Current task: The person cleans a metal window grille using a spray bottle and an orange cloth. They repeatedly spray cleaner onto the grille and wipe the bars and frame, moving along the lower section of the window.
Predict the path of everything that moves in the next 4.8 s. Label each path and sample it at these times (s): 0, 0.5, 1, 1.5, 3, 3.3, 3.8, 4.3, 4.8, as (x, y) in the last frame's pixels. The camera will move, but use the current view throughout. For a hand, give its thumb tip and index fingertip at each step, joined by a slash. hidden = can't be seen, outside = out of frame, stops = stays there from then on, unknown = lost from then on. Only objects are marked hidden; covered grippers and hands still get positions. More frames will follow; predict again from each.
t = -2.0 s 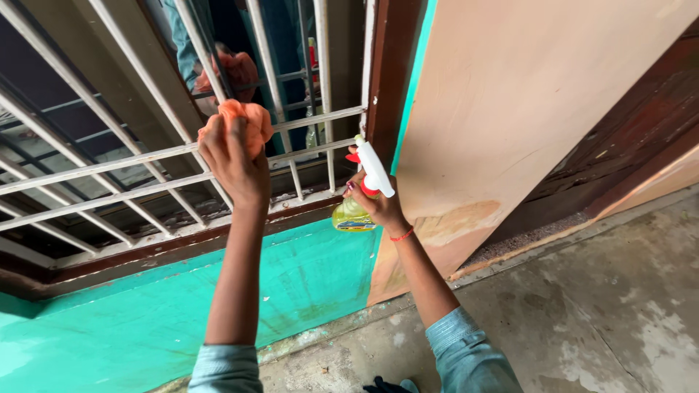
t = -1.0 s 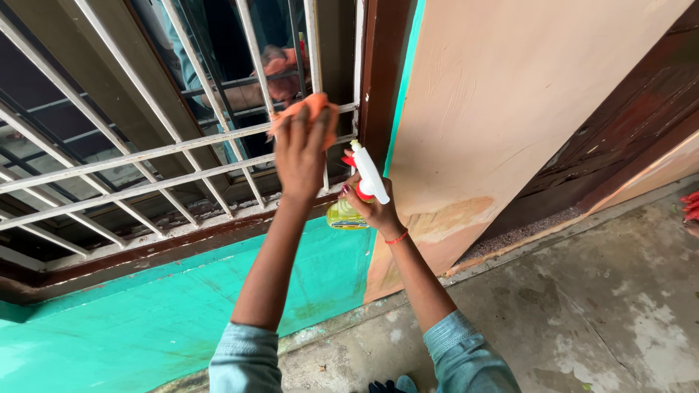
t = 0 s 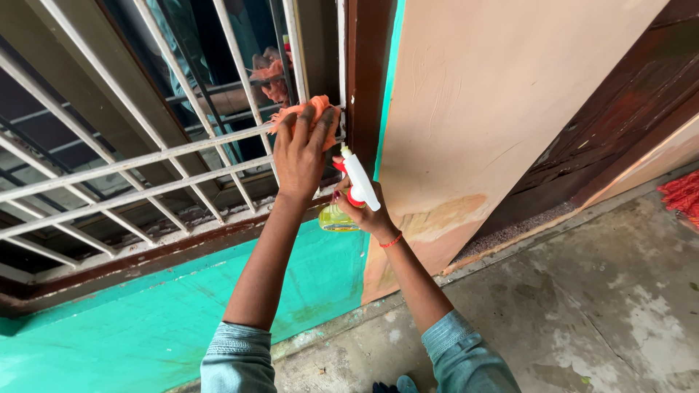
orange cloth: (310, 120) (190, 152) (243, 141) (315, 121) (314, 117) (273, 132) (210, 155) (308, 125) (239, 145)
left hand: (317, 136)/(328, 108) (199, 162)/(200, 139) (255, 156)/(257, 126) (326, 139)/(334, 108) (326, 132)/(331, 104) (278, 145)/(282, 120) (225, 158)/(222, 137) (322, 141)/(325, 108) (248, 145)/(245, 133)
right hand: (337, 196)/(335, 165) (338, 192)/(336, 163) (336, 197)/(334, 166) (343, 196)/(346, 163) (348, 191)/(355, 159) (337, 194)/(337, 170) (333, 191)/(335, 155) (336, 190)/(337, 176) (335, 189)/(336, 155)

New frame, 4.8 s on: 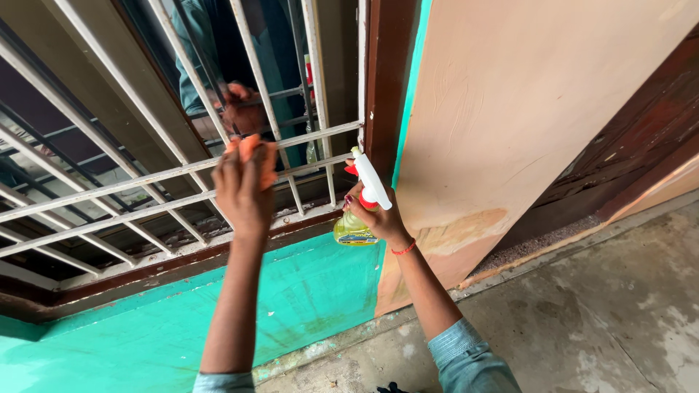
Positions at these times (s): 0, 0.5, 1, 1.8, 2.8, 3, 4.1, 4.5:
orange cloth: (253, 157) (186, 177) (300, 138) (233, 161) (298, 144) (301, 142) (109, 181) (77, 192)
spray bottle of yellow cleaner: (363, 204) (360, 205) (361, 203) (365, 201) (364, 201) (362, 202) (264, 228) (263, 225)
left hand: (262, 157)/(259, 145) (200, 172)/(189, 164) (311, 153)/(318, 123) (244, 162)/(236, 146) (310, 157)/(315, 127) (315, 153)/(320, 126) (119, 186)/(106, 167) (94, 190)/(73, 172)
right hand: (347, 200)/(348, 165) (345, 199)/(347, 164) (347, 199)/(348, 170) (350, 196)/(349, 182) (352, 196)/(351, 177) (349, 196)/(350, 189) (250, 223)/(254, 183) (245, 219)/(248, 180)

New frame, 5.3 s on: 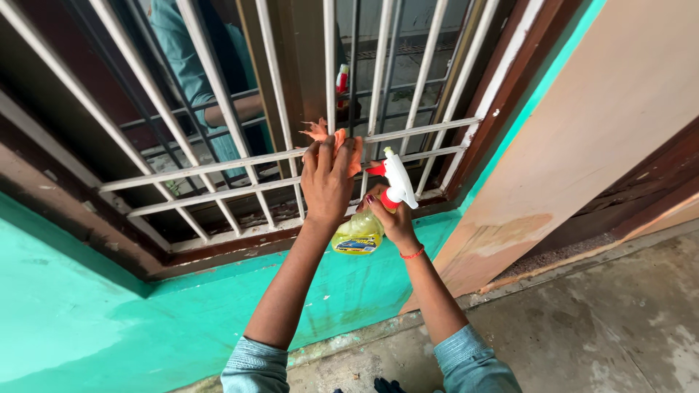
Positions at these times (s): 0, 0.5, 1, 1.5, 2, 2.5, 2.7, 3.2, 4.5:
orange cloth: (340, 150) (250, 166) (174, 184) (276, 124) (290, 157) (271, 96) (278, 80) (292, 115) (279, 62)
spray bottle of yellow cleaner: (377, 207) (367, 210) (366, 211) (365, 206) (363, 207) (364, 206) (363, 206) (363, 207) (364, 214)
left hand: (339, 160)/(347, 137) (255, 170)/(250, 150) (197, 189)/(175, 173) (290, 142)/(276, 121) (296, 176)/(295, 153) (287, 112)/(254, 92) (296, 92)/(260, 70) (304, 124)/(265, 88) (290, 71)/(265, 53)
right hand: (369, 199)/(371, 171) (355, 204)/(354, 182) (353, 204)/(356, 172) (350, 200)/(353, 169) (351, 200)/(347, 182) (350, 201)/(349, 180) (349, 202)/(347, 172) (350, 202)/(345, 187) (350, 213)/(350, 179)

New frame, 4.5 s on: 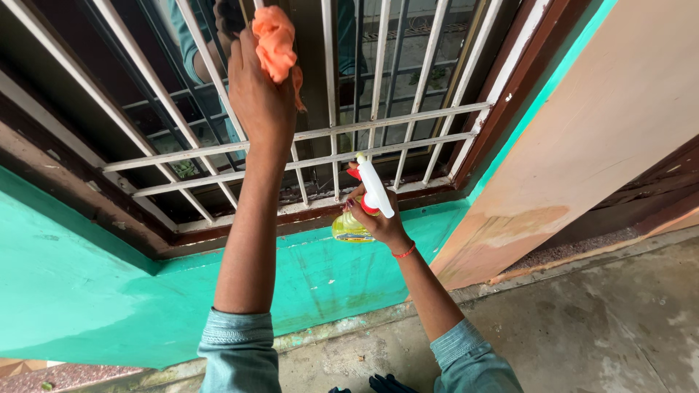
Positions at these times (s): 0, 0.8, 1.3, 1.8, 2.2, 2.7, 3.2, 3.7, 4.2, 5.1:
orange cloth: (276, 46) (285, 92) (283, 89) (291, 113) (321, 61) (338, 102) (322, 70) (329, 85) (328, 95) (329, 106)
spray bottle of yellow cleaner: (364, 205) (362, 208) (364, 207) (363, 207) (365, 212) (365, 214) (404, 197) (403, 191) (405, 191) (406, 196)
left hand: (288, 56)/(261, 36) (294, 103)/(260, 69) (290, 98)/(260, 74) (309, 117)/(279, 104) (335, 61)/(293, 42) (340, 117)/(321, 88) (328, 85)/(309, 57) (326, 101)/(313, 76) (334, 103)/(313, 78) (334, 117)/(314, 92)
right hand: (349, 203)/(350, 169) (351, 209)/(351, 182) (350, 208)/(351, 173) (350, 209)/(352, 172) (352, 214)/(354, 179) (352, 216)/(355, 178) (393, 189)/(397, 159) (393, 185)/(392, 179) (393, 187)/(392, 173) (391, 192)/(395, 157)

